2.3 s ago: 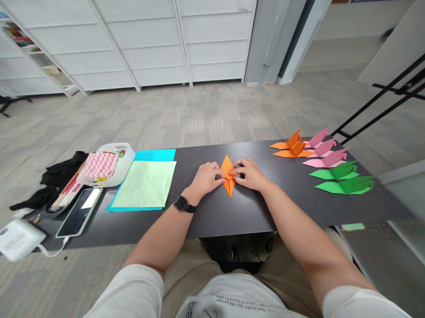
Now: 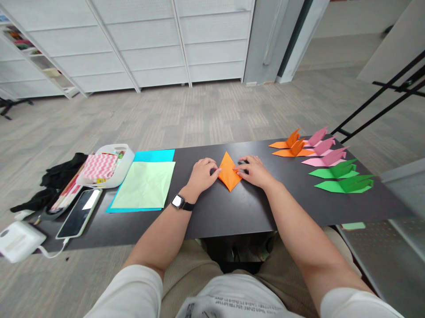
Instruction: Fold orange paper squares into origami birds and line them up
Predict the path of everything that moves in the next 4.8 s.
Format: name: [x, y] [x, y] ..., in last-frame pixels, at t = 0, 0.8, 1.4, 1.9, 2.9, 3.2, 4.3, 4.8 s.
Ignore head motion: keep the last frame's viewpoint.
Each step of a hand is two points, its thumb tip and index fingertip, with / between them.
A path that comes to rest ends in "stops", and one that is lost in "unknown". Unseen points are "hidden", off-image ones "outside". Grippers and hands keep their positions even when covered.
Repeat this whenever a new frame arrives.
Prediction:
partly folded orange paper: [229, 173] [229, 172] [230, 171] [227, 173] [235, 175] [233, 176] [225, 164] [225, 164]
left hand: [219, 170]/[217, 172] [225, 185]/[226, 179] [221, 170]/[224, 172] [217, 173]/[221, 168] [224, 172]/[227, 172] [225, 171]/[224, 177] [216, 166]/[215, 176] [216, 169]/[212, 178]
right hand: [239, 173]/[234, 170] [241, 174]/[233, 174] [234, 179]/[230, 169] [235, 171]/[227, 169] [238, 169]/[234, 167] [236, 169]/[231, 167] [227, 178]/[221, 173] [228, 179]/[223, 176]

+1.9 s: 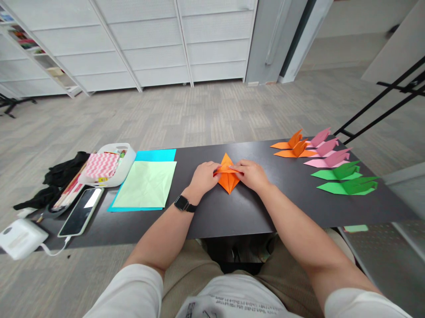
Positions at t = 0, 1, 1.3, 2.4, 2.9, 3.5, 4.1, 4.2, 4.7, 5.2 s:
partly folded orange paper: [228, 173] [236, 176] [235, 177] [226, 164] [227, 165] [224, 165] [226, 167] [226, 167] [225, 167] [229, 167]
left hand: [219, 173]/[223, 169] [226, 172]/[229, 172] [226, 172]/[225, 178] [217, 166]/[216, 176] [217, 170]/[213, 178] [225, 177]/[226, 176] [227, 183]/[227, 180] [227, 184]/[226, 180] [226, 183]/[226, 180] [230, 186]/[231, 180]
right hand: [236, 171]/[228, 169] [239, 170]/[235, 167] [238, 169]/[232, 167] [229, 179]/[222, 174] [229, 179]/[224, 176] [230, 180]/[226, 178] [232, 179]/[229, 178] [234, 178]/[230, 177] [247, 173]/[245, 173] [239, 176]/[234, 176]

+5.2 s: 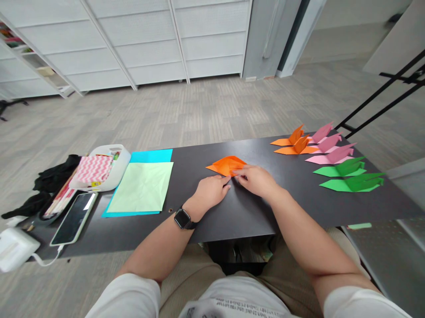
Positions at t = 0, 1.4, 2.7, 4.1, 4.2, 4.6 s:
left hand: [229, 186]/[230, 179] [212, 176]/[209, 168] [218, 170]/[220, 170] [228, 183]/[227, 173] stops

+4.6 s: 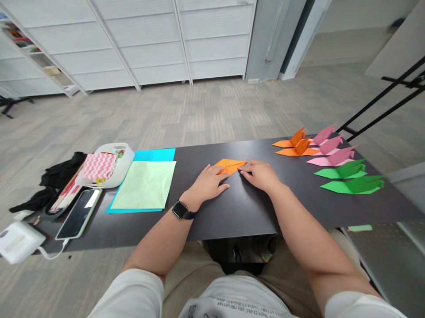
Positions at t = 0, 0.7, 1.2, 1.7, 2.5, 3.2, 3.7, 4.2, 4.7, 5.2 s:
left hand: [229, 185]/[230, 175] [230, 186]/[231, 175] [231, 187]/[233, 175] [230, 184]/[232, 176] [208, 173]/[204, 175] [225, 177]/[226, 176] [226, 176]/[225, 177] [226, 175]/[225, 176] [225, 175]/[226, 176] [224, 174]/[229, 173]
right hand: [243, 172]/[238, 169] [252, 163]/[250, 164] [254, 165]/[249, 161] [237, 173]/[233, 169] [237, 172]/[233, 169] [236, 177]/[231, 171] [234, 174]/[234, 176] [234, 174]/[236, 176] [233, 174]/[231, 169] [235, 172]/[235, 167]

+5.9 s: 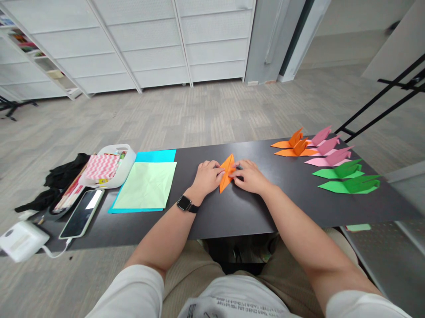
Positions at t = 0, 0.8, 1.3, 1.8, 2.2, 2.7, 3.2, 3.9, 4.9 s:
left hand: [223, 173]/[225, 173] [227, 178]/[231, 177] [227, 176]/[230, 176] [228, 176]/[230, 174] [227, 176]/[228, 174] [227, 177]/[228, 174] [223, 177]/[223, 172] [223, 177]/[224, 179] [214, 159]/[218, 161]
right hand: [235, 178]/[230, 178] [234, 176]/[233, 176] [233, 175]/[233, 176] [233, 174]/[233, 171] [238, 173]/[238, 166] [233, 173]/[230, 169] [234, 174]/[231, 169] [235, 173]/[232, 169] [239, 165]/[237, 168]

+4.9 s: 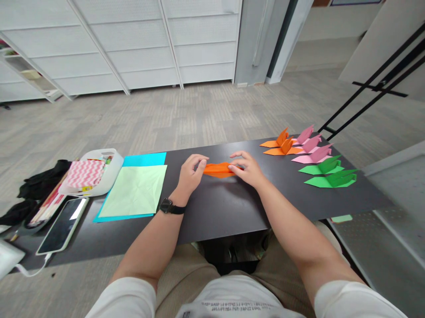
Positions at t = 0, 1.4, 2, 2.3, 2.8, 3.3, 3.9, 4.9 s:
left hand: [204, 161]/[208, 162] [219, 176]/[220, 178] [219, 176]/[219, 177] [220, 177]/[220, 178] [218, 177]/[220, 178] [210, 175]/[215, 173] [213, 176]/[220, 173] [219, 181]/[221, 174]
right hand: [229, 166]/[228, 168] [225, 176]/[226, 176] [226, 174]/[226, 172] [224, 175]/[225, 170] [230, 172]/[229, 168] [226, 174]/[223, 170] [226, 174]/[222, 173] [227, 178]/[226, 176]

